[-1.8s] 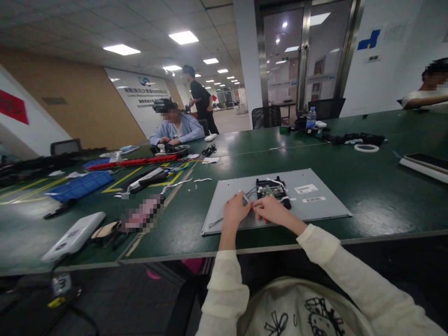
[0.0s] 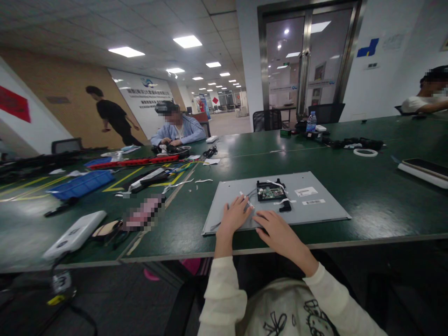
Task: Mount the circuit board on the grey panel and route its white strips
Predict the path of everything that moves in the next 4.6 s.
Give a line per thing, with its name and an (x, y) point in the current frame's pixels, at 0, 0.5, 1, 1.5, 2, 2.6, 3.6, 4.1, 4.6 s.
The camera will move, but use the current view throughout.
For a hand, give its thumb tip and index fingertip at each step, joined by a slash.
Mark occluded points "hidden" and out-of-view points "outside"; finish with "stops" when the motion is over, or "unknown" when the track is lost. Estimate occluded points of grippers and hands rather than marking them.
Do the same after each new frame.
grey panel: (277, 202) (277, 202) (277, 202) (277, 202) (276, 196) (303, 184) (348, 182) (353, 183) (356, 182)
left hand: (251, 208)/(251, 199) (231, 193)/(231, 185) (226, 192)/(228, 202) (230, 194)/(232, 203) (232, 193)/(232, 203) (233, 194)/(233, 205) (236, 196)/(236, 207) stops
right hand: (259, 229)/(252, 220) (260, 231)/(253, 221) (260, 231)/(253, 221) (259, 230)/(250, 222) (258, 221)/(248, 212) (270, 187)/(269, 181) (302, 173)/(305, 172) (308, 173)/(311, 172) (309, 174)/(309, 173)

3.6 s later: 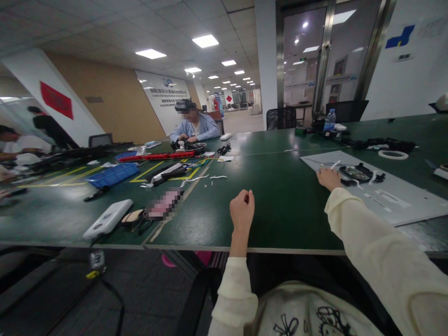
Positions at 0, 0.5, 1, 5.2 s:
grey panel: (371, 185) (378, 186) (384, 182) (384, 182)
left hand: (251, 192)/(251, 203) (253, 193)/(253, 202) (254, 192)/(253, 203) (259, 197)/(258, 205)

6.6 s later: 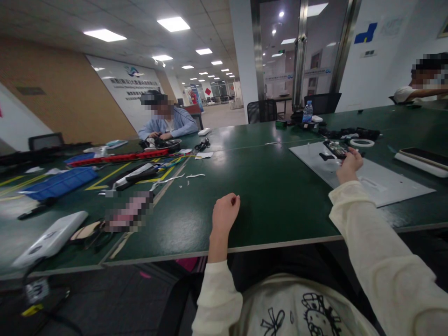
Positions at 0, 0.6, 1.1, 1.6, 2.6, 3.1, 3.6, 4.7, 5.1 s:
circuit board in black frame with cable: hidden (321, 137) (276, 173) (268, 183) stops
long white strip: (322, 154) (322, 154) (322, 154) (322, 154) (322, 154) (312, 147) (303, 140) (252, 184) (253, 184)
left hand: (239, 197)/(239, 206) (239, 197)/(239, 207) (236, 193)/(237, 202) (238, 194)/(238, 202) (264, 178)/(263, 182) (264, 174)/(264, 173) (274, 178)/(273, 173) (271, 183)/(272, 176) (275, 182)/(272, 176)

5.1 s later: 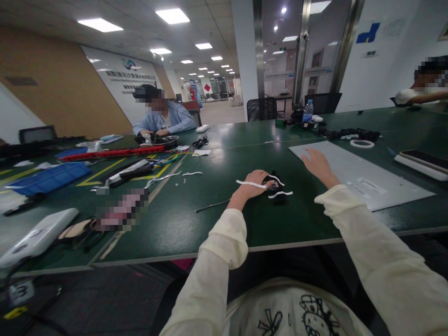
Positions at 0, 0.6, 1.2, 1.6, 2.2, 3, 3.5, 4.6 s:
grey panel: (354, 172) (355, 172) (351, 173) (339, 172) (308, 181) (272, 196) stops
circuit board in black frame with cable: (268, 184) (268, 184) (266, 177) (264, 173) (260, 169) (263, 169) (272, 180) (271, 184)
long white strip: (251, 184) (252, 185) (249, 182) (245, 179) (240, 177) (242, 177) (252, 183) (253, 185)
left hand: (274, 182)/(271, 176) (275, 193)/(271, 180) (273, 186)/(266, 175) (270, 182)/(262, 169) (264, 177)/(256, 166) (267, 178)/(259, 167) (277, 190)/(269, 177) (276, 192)/(269, 181)
right hand: (303, 156)/(306, 151) (312, 165)/(317, 165) (309, 165)/(315, 164) (299, 168)/(305, 165) (274, 192)/(276, 178) (270, 229)/(258, 220) (299, 167)/(292, 168) (297, 178)/(297, 172)

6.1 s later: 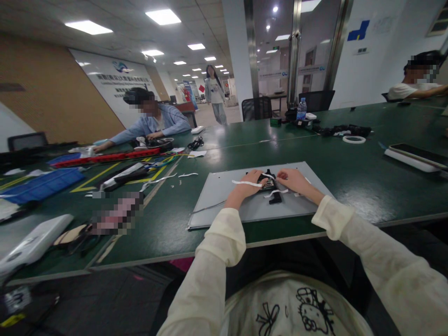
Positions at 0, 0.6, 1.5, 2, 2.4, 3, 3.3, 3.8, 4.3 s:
curved white strip: (270, 176) (269, 175) (267, 171) (267, 169) (269, 159) (267, 168) (265, 161) (265, 167) (266, 171)
left hand: (266, 180)/(265, 175) (266, 180)/(265, 175) (266, 180)/(264, 172) (268, 180)/(263, 170) (267, 180)/(262, 168) (263, 181)/(260, 167) (259, 175)/(260, 163) (254, 172)/(256, 161) (259, 173)/(261, 170)
right hand: (278, 179)/(277, 179) (278, 178)/(278, 180) (277, 169)/(274, 171) (276, 171)/(274, 170) (279, 165)/(278, 162) (275, 172)/(273, 170) (276, 169)/(273, 165) (274, 173)/(271, 169) (275, 176)/(271, 175)

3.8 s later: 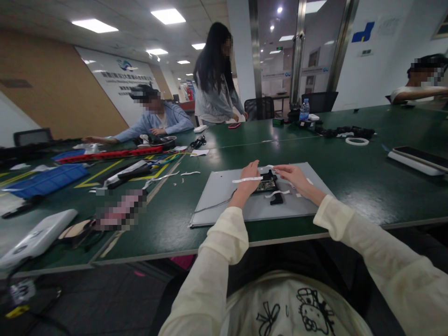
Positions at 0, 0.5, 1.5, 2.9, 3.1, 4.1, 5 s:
curved white strip: (267, 167) (268, 171) (271, 175) (273, 178) stops
left hand: (256, 171)/(259, 161) (261, 173)/(263, 170) (263, 178)/(266, 176) (264, 179)/(267, 173) (264, 179)/(267, 174) (269, 178)/(270, 176) (268, 178)/(270, 177)
right hand: (276, 172)/(273, 169) (277, 176)/(274, 175) (280, 178)/(276, 178) (281, 184)/(282, 180) (279, 182)/(280, 181) (280, 188)/(281, 191) (280, 188)/(281, 190)

